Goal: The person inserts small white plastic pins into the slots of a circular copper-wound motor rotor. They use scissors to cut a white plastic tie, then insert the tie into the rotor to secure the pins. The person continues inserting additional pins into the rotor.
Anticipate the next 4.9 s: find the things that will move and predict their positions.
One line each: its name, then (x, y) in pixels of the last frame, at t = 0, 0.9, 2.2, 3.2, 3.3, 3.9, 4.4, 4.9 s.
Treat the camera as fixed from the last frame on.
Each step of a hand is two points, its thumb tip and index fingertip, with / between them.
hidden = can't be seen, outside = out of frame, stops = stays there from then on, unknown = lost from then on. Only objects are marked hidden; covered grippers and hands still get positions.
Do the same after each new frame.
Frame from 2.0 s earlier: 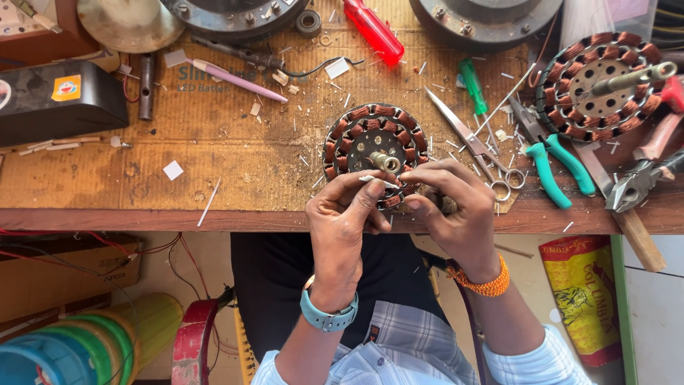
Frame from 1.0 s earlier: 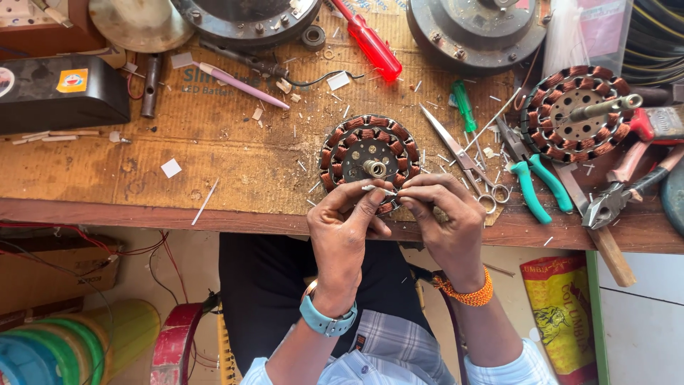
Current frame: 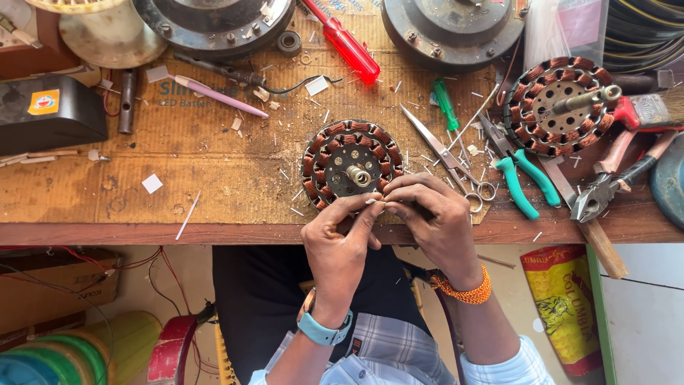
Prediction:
small bunch of white plastic pins: (376, 202) (392, 190) (407, 178) (359, 177) (364, 182) (376, 192) (293, 181) (340, 191)
left hand: (379, 206)/(376, 199) (388, 192)/(391, 178) (408, 187)/(411, 164) (360, 188)/(359, 172) (367, 194)/(366, 180) (381, 201)/(378, 189) (302, 187)/(294, 170) (339, 190)/(342, 182)
right hand: (388, 206)/(390, 195) (395, 179)/(396, 173) (416, 166)/(410, 159) (380, 190)/(379, 164) (377, 192)/(377, 166) (378, 199)/(381, 179) (393, 175)/(390, 167) (391, 196)/(394, 194)

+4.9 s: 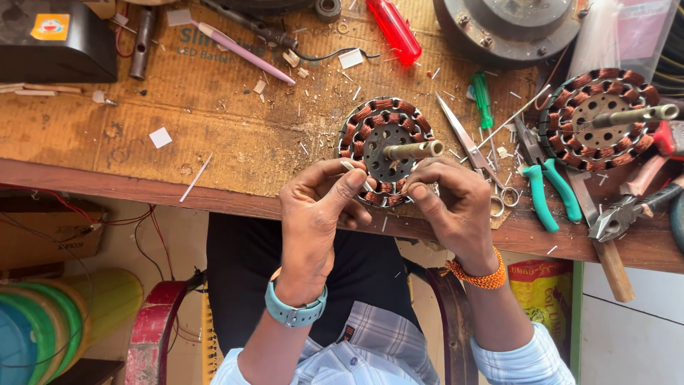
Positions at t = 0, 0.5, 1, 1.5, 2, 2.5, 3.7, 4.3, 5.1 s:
small bunch of white plastic pins: (357, 175) (359, 176) (357, 176) (357, 176) (362, 181) (376, 185) (380, 190) (380, 187) hidden
left hand: (357, 173)/(359, 166) (358, 173)/(359, 173) (358, 175)/(358, 173) (360, 177)/(359, 173) (364, 182)/(363, 176) (379, 187)/(378, 176) (384, 196)/(383, 182) (372, 182)/(373, 177) (425, 178)/(424, 163)
right hand: (409, 188)/(410, 186) (402, 198)/(407, 195) (397, 194)/(402, 190) (390, 188)/(393, 184) (380, 198)/(389, 181) (392, 195)/(399, 177) (396, 194)/(405, 184) (393, 196)/(403, 187) (420, 171)/(421, 159)

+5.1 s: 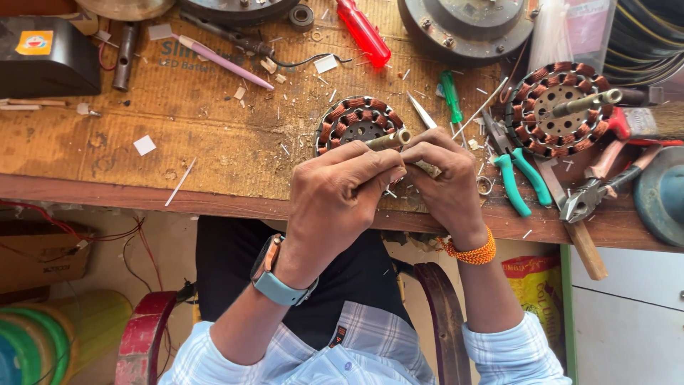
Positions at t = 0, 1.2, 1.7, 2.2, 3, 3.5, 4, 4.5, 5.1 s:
small bunch of white plastic pins: hidden hidden hidden (333, 216) (340, 190) (342, 192) (344, 192) (358, 200) (372, 202)
left hand: (401, 170)/(399, 156) (338, 178)/(336, 163) (329, 196)/(329, 186) (322, 198)/(334, 193) (331, 181)/(336, 176) (333, 185)/(336, 178) (331, 187)/(333, 178) (353, 202)/(352, 189) (366, 205)/(363, 192)
right hand: (401, 168)/(400, 156) (438, 227)/(422, 224) (374, 168)/(378, 145) (389, 182)/(388, 177) (365, 204)/(368, 198) (359, 205)/(362, 196) (373, 199)/(376, 191) (375, 206)/(377, 189) (382, 203)/(381, 192)

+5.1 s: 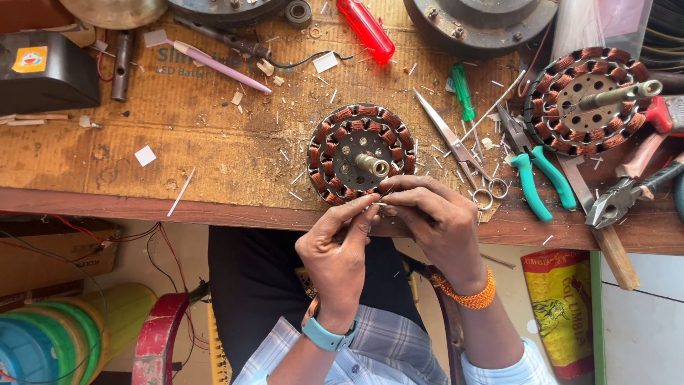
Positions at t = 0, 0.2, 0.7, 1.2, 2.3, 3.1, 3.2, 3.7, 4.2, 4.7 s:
small bunch of white plastic pins: (379, 204) (381, 205) (379, 204) hidden (182, 287) (266, 284) (269, 288) (285, 277) (299, 295) (303, 278)
left hand: (374, 208)/(370, 194) (377, 206)/(374, 194) (370, 205)/(371, 193) (388, 183)/(383, 177) (200, 284)/(215, 265) (263, 273)/(273, 265) (266, 277)/(278, 270) (285, 278)/(285, 260) (298, 291)/(309, 296) (303, 287)/(311, 277)
right hand: (390, 206)/(389, 195) (393, 210)/(389, 196) (392, 206)/(393, 195) (395, 180)/(396, 169) (477, 230)/(491, 212) (491, 214)/(501, 207) (488, 213)/(497, 207) (496, 218)/(501, 211) (499, 216)/(500, 211) (501, 219)/(499, 214)

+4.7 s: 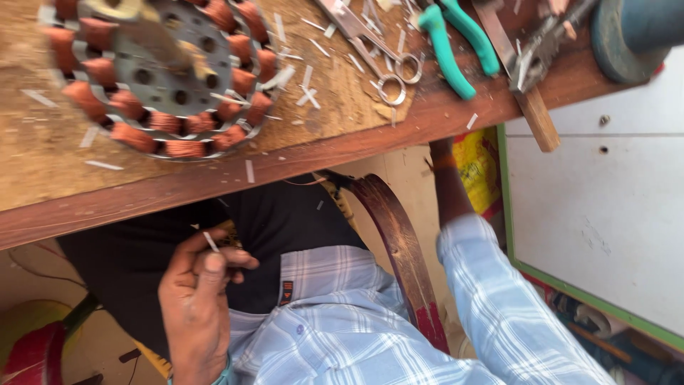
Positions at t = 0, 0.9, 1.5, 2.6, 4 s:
small bunch of white plastic pins: (212, 243) (248, 224) (184, 198) hidden (193, 179)
left hand: (215, 254)/(224, 236) (248, 231)/(262, 221) (184, 204)/(204, 191) (197, 162)/(192, 152) (198, 183)/(202, 172)
right hand: (416, 101)/(414, 96) (332, 166)/(285, 162) (219, 163)/(225, 148) (217, 188)/(162, 124) (222, 179)/(226, 166)

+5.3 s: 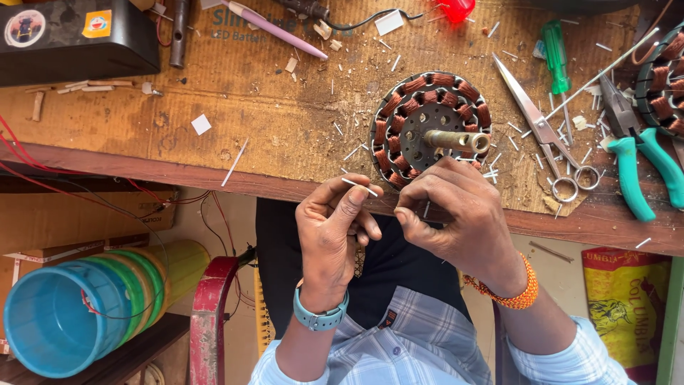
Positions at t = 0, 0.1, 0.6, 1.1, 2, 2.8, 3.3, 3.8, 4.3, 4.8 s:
small bunch of white plastic pins: (359, 186) (360, 186) (365, 188) (367, 188) (392, 196) (412, 202) (423, 195) (423, 195) hidden hidden
left hand: (358, 191)/(365, 182) (359, 190)/(366, 181) (365, 191)/(373, 182) (366, 192)/(374, 185) (398, 201)/(399, 192) (420, 206)/(416, 197) (419, 200)/(420, 188) (411, 200)/(416, 192) (412, 185)/(410, 183) (438, 176)/(437, 173)
right hand: (399, 213)/(409, 203) (401, 209)/(410, 201) (403, 207)/(408, 199) (402, 209)/(408, 197) (416, 199)/(420, 187) (429, 212)/(435, 193) (437, 193)/(441, 182) (418, 207)/(424, 182) (440, 179)/(442, 167) (475, 168)/(471, 159)

